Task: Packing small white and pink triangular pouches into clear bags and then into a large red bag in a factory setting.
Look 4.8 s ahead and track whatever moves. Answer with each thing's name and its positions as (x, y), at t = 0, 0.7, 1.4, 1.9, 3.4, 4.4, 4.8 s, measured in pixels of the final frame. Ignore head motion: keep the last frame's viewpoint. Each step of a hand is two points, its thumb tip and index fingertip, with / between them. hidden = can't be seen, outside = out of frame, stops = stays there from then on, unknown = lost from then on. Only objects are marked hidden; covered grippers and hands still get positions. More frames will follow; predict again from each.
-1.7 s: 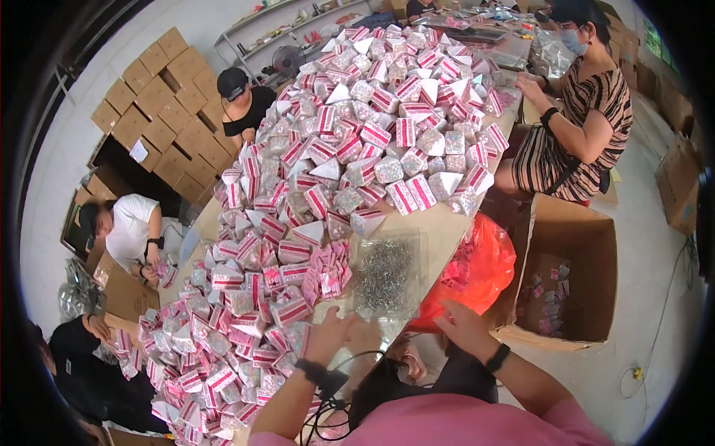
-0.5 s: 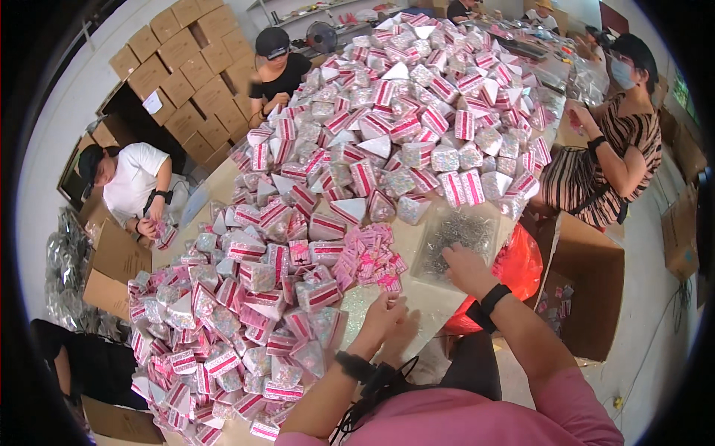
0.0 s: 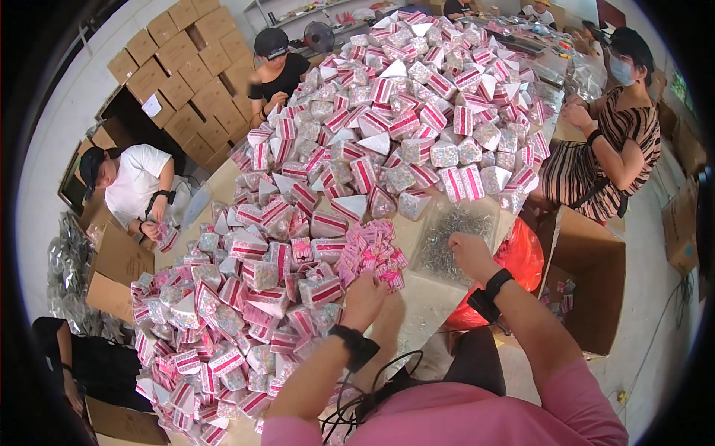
small pink paper tag: hidden (375, 266) (387, 305) (391, 309) (403, 322) (396, 329) (396, 332)
thin silver hanging string: hidden hidden (459, 224) (460, 227) (383, 296) stops
left hand: (386, 284)/(373, 280) (381, 271)/(374, 268) (376, 283)/(383, 290) (382, 285)/(387, 293) (378, 297)/(375, 298) (367, 293)/(372, 293) (371, 295)/(375, 293)
right hand: (455, 247)/(452, 246) (462, 238)/(459, 235) (463, 235)/(463, 237) (460, 233)/(460, 235) (393, 295)/(388, 298) stops

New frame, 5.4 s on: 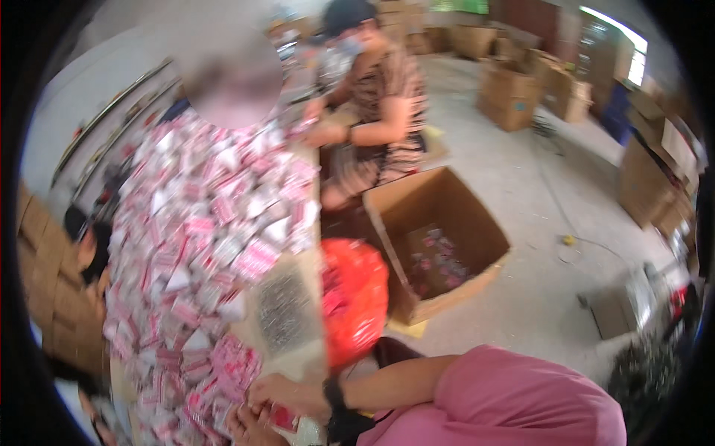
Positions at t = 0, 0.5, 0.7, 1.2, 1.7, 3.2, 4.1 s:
small pink paper tag: (283, 417) (284, 418) (283, 422) (292, 410) (292, 373) hidden (317, 440)
thin silver hanging string: hidden hidden hidden (258, 398) (253, 368) (248, 379) hidden
left hand: (246, 406)/(245, 405) (246, 406)/(253, 405) (248, 405)/(248, 404) (254, 399)/(254, 402) (242, 370)/(244, 372) (256, 386)/(242, 382) outside
right hand: (254, 400)/(254, 404) (253, 398)/(255, 399) (253, 402)/(254, 407) (258, 393)/(264, 400) (262, 366)/(268, 371) (251, 374)/(252, 375) (283, 445)/outside

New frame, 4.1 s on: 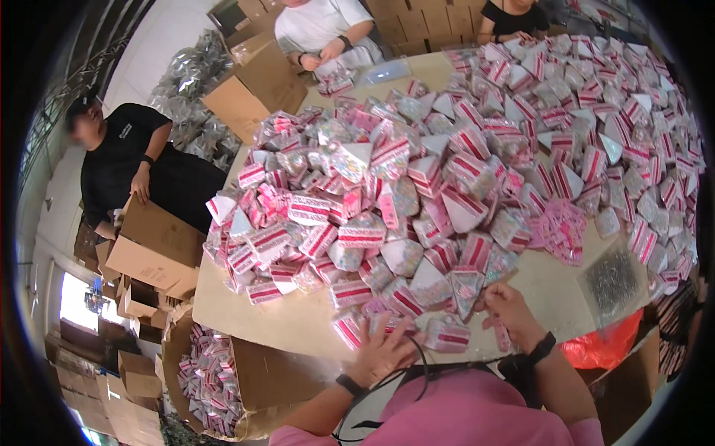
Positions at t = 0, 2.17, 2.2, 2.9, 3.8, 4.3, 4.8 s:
small pink paper tag: (502, 334) (543, 329) (543, 331) (536, 350) hidden hidden hidden
left hand: (414, 358)/(422, 334) (402, 334)/(416, 322) (400, 336)/(411, 326) (527, 326)/(538, 295) (555, 302)/(544, 309) (566, 185)/(579, 173) (569, 188)/(581, 160)
right hand: (487, 294)/(484, 298) (550, 281)/(546, 287) (550, 284)/(546, 290) (536, 304)/(534, 304) (549, 314)/(550, 306) (574, 310)/(571, 307) (580, 309)/(576, 307)

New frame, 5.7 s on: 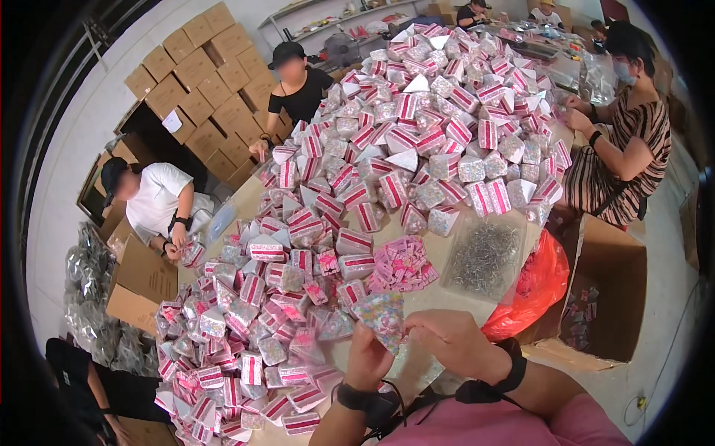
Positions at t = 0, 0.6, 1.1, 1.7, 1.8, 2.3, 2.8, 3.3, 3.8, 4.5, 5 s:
white and pink triangular pouch: (380, 317) (382, 312) (382, 311) (381, 313) (382, 313) (387, 308) (386, 308) (386, 309) (391, 309) stops
left hand: (369, 329)/(379, 299) (379, 324)/(379, 292) (392, 326)/(371, 299) (401, 323)/(360, 300) (400, 322)/(359, 302) (414, 315)/(362, 295) (409, 315)/(364, 296) (394, 312)/(380, 311) (397, 315)/(377, 309) (409, 315)/(372, 299) (417, 313)/(371, 294)
right hand: (416, 332)/(409, 325) (418, 326)/(413, 320) (423, 322)/(419, 317) (425, 323)/(427, 322) (425, 322)/(428, 322) (426, 319)/(430, 319) (426, 318)/(429, 316) (424, 314)/(425, 312) (425, 315)/(429, 315) (426, 316)/(430, 311) (429, 313)/(430, 305)

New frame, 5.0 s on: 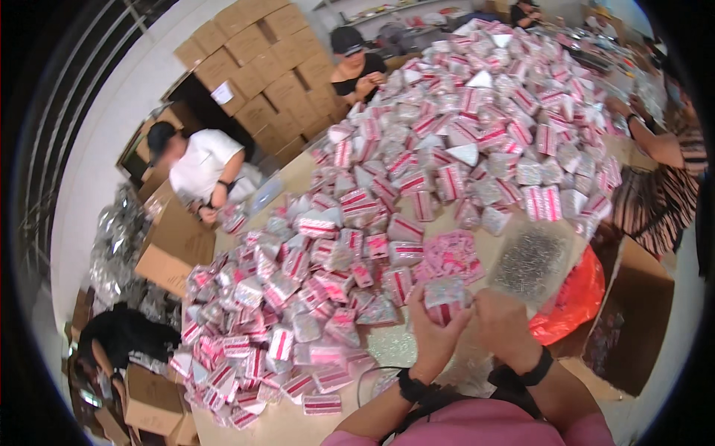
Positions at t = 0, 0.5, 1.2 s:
white and pink triangular pouch: (445, 300) (439, 302) (205, 278)
left hand: (463, 309)/(422, 283) (456, 310)/(427, 286) (220, 268)/(204, 267)
right hand: (476, 310)/(478, 302) (470, 307)/(463, 281) (467, 323)/(459, 322)

